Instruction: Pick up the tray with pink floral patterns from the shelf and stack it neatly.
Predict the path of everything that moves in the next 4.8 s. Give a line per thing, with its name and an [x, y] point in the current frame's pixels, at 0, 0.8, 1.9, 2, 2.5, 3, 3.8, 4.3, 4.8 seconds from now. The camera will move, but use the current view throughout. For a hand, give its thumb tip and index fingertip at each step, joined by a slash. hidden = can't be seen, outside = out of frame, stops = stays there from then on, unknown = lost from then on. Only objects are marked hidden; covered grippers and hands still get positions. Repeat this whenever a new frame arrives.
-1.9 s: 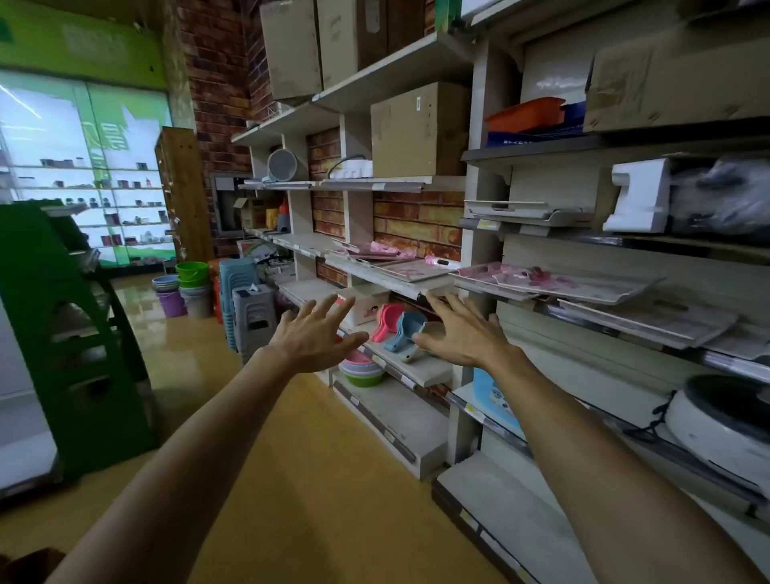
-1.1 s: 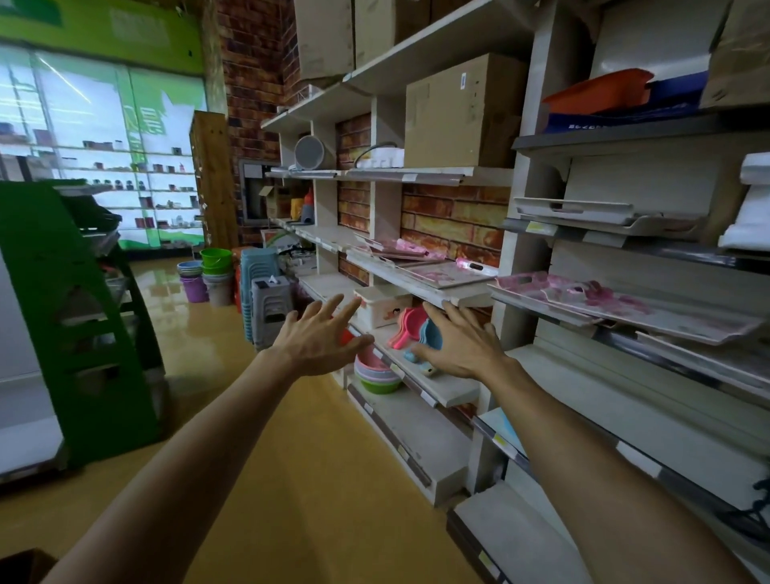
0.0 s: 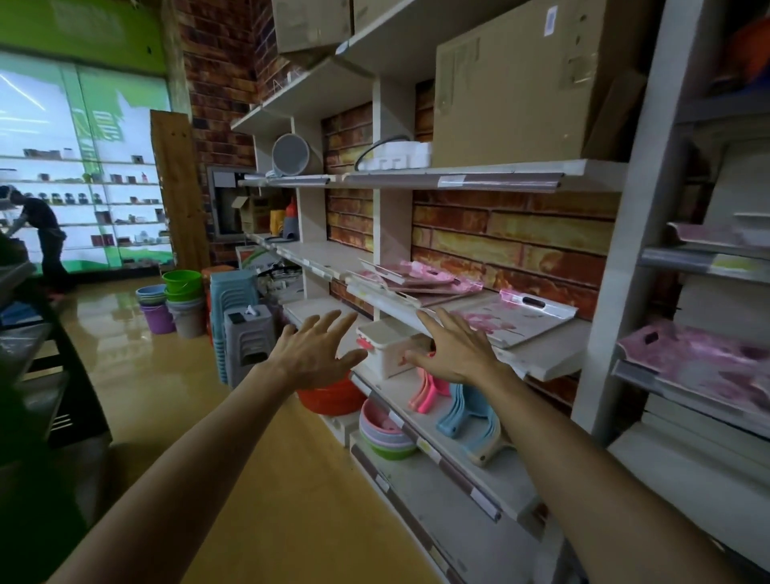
small pink floral tray: [417, 277] [417, 277] [417, 285] [414, 283] [422, 291] [425, 274] [418, 257] [409, 256] [436, 271]
left hand: [368, 350]/[357, 306] [345, 286]/[341, 264] [366, 262]/[372, 257] [369, 264]/[375, 261] [375, 266]/[378, 267] [371, 253]/[377, 257] [375, 234]/[378, 239] [368, 233]/[371, 238] [394, 245]/[399, 248]
right hand: [405, 352]/[420, 306] [367, 290]/[379, 266] [408, 259]/[419, 261] [415, 263]/[427, 264] [429, 276]/[434, 279] [436, 264]/[433, 265] [422, 237]/[421, 240] [412, 235]/[411, 243] [436, 249]/[431, 254]

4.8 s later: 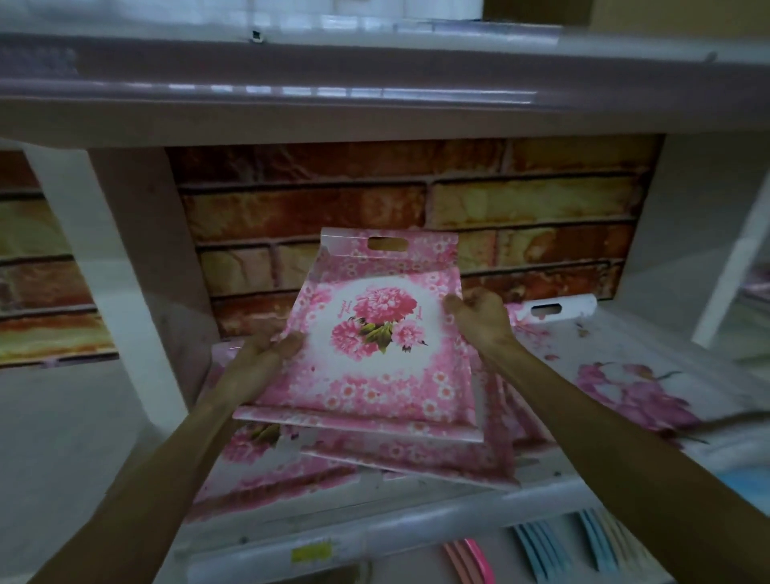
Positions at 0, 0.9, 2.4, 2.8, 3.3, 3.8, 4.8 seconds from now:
small pink floral tray: [375, 334] [422, 389] [359, 359] [282, 378] [264, 406] [264, 416] [265, 409]
left hand: [300, 334]/[298, 331] [353, 386]/[338, 397] [278, 349]/[275, 368] [203, 387]/[190, 401] [188, 415]/[174, 427] [190, 424]/[176, 435] [354, 363]/[355, 369]
right hand: [448, 294]/[455, 313] [491, 363]/[498, 377] [428, 321]/[434, 342] [349, 333]/[355, 355] [329, 365]/[336, 384] [328, 373]/[337, 388] [493, 376]/[494, 386]

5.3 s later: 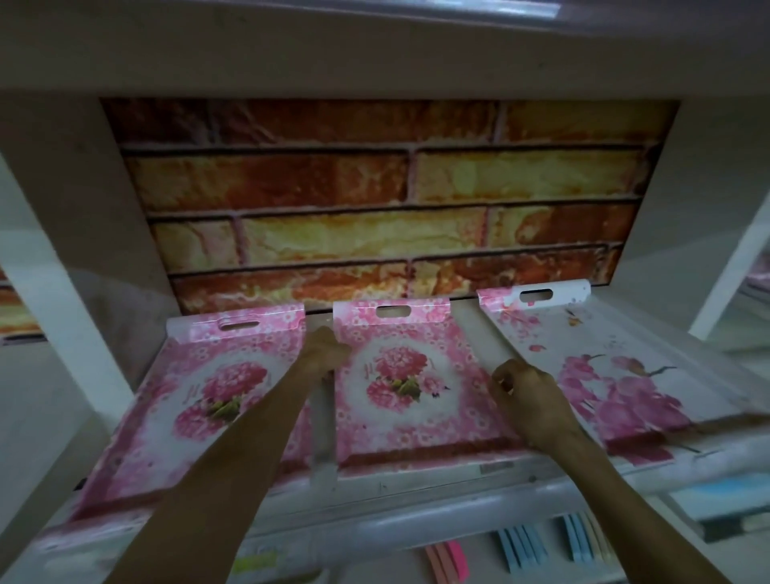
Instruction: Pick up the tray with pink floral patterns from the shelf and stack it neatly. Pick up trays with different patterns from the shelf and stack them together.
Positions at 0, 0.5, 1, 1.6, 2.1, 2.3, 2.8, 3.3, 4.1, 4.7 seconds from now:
small pink floral tray: [403, 382] [410, 367] [369, 348] [229, 354] [204, 390] [204, 401] [203, 402] [192, 407] [228, 412] hidden
left hand: [348, 350]/[338, 354] [344, 317]/[354, 328] [289, 296]/[294, 299] [156, 344]/[160, 347] [133, 392]/[138, 382] [135, 406]/[141, 389] [124, 404]/[134, 395] [145, 376]/[154, 369] [414, 324]/[435, 329] outside
right hand: [492, 380]/[496, 385] [492, 378]/[497, 386] [465, 353]/[472, 376] [332, 346]/[346, 370] [299, 377]/[308, 400] [299, 386]/[308, 410] [298, 386]/[316, 394] [298, 374]/[318, 397] [614, 332]/[628, 372] outside

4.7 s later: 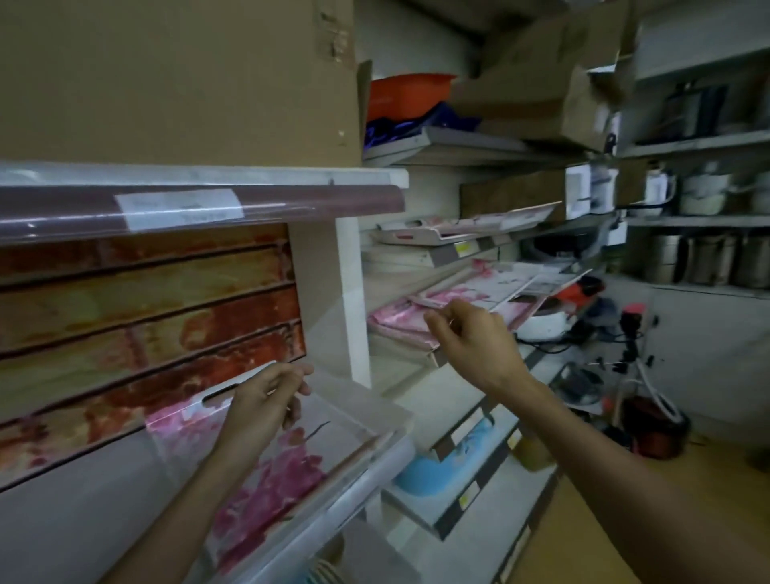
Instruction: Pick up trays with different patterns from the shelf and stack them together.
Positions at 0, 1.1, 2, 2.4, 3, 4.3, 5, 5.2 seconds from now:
white tray with red magnolia branches: [493, 222] [476, 219] [512, 212] [548, 229] [547, 296] [338, 403] [265, 432] [269, 438]
left hand: [294, 372]/[312, 372] [469, 247]/[477, 247] [489, 211]/[491, 215] [514, 238]/[502, 230] [494, 290]/[486, 288] [273, 410]/[284, 396] [185, 455]/[188, 446] [187, 465]/[190, 459]
right hand: [431, 313]/[443, 334] [520, 196]/[515, 216] [571, 210]/[566, 209] [633, 219]/[614, 240] [657, 238]/[670, 245] [389, 348]/[390, 355] [330, 391]/[323, 393] [332, 400]/[328, 404]

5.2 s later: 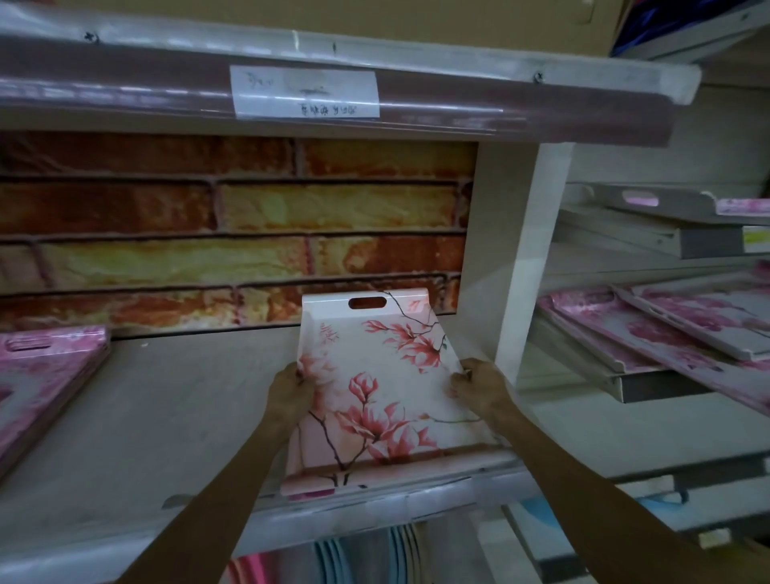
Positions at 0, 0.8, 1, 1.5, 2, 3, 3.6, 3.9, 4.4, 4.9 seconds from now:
white tray with red magnolia branches: [381, 388] [380, 400] [403, 380] stops
large pink peony tray: [692, 205] [692, 205] [692, 205] [692, 205] [692, 205] outside outside outside outside [728, 365]
left hand: [308, 377]/[314, 373] [303, 391]/[302, 384] [317, 359]/[314, 339] [442, 308]/[454, 301] [672, 194]/[692, 183] outside outside outside outside [684, 289]/[670, 305]
right hand: [459, 378]/[454, 380] [452, 383]/[458, 383] [474, 365]/[475, 361] [613, 292]/[601, 294] outside outside outside outside outside outside

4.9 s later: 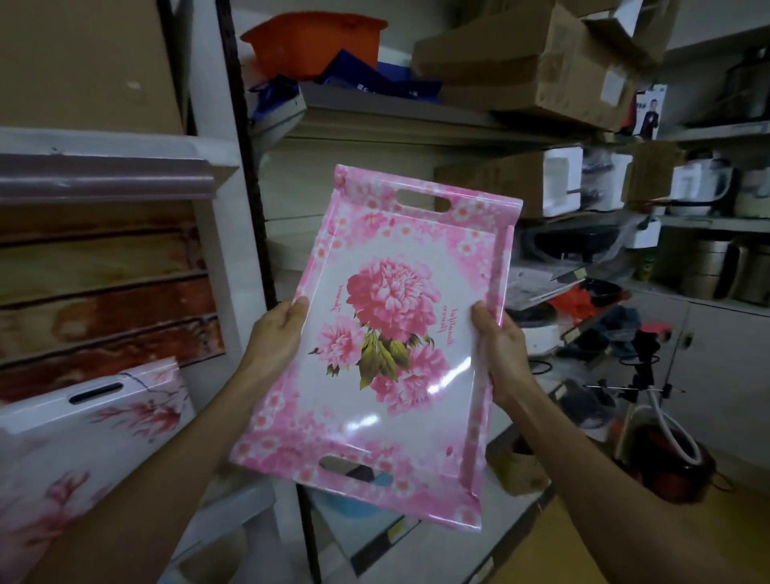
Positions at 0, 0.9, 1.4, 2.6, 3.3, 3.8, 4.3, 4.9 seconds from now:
large pink peony tray: [383, 341] [234, 388] [123, 394] [107, 456] [101, 468] stops
left hand: [301, 297]/[312, 309] [108, 383]/[130, 387] outside outside outside [200, 379]/[214, 372] [368, 338]/[378, 333] [403, 328]/[425, 321]
right hand: [475, 308]/[463, 309] [299, 325]/[290, 331] [193, 356]/[190, 353] [189, 432]/[179, 427] [219, 407]/[212, 408] [351, 335]/[345, 336] [459, 271]/[454, 276] [478, 286]/[475, 290]

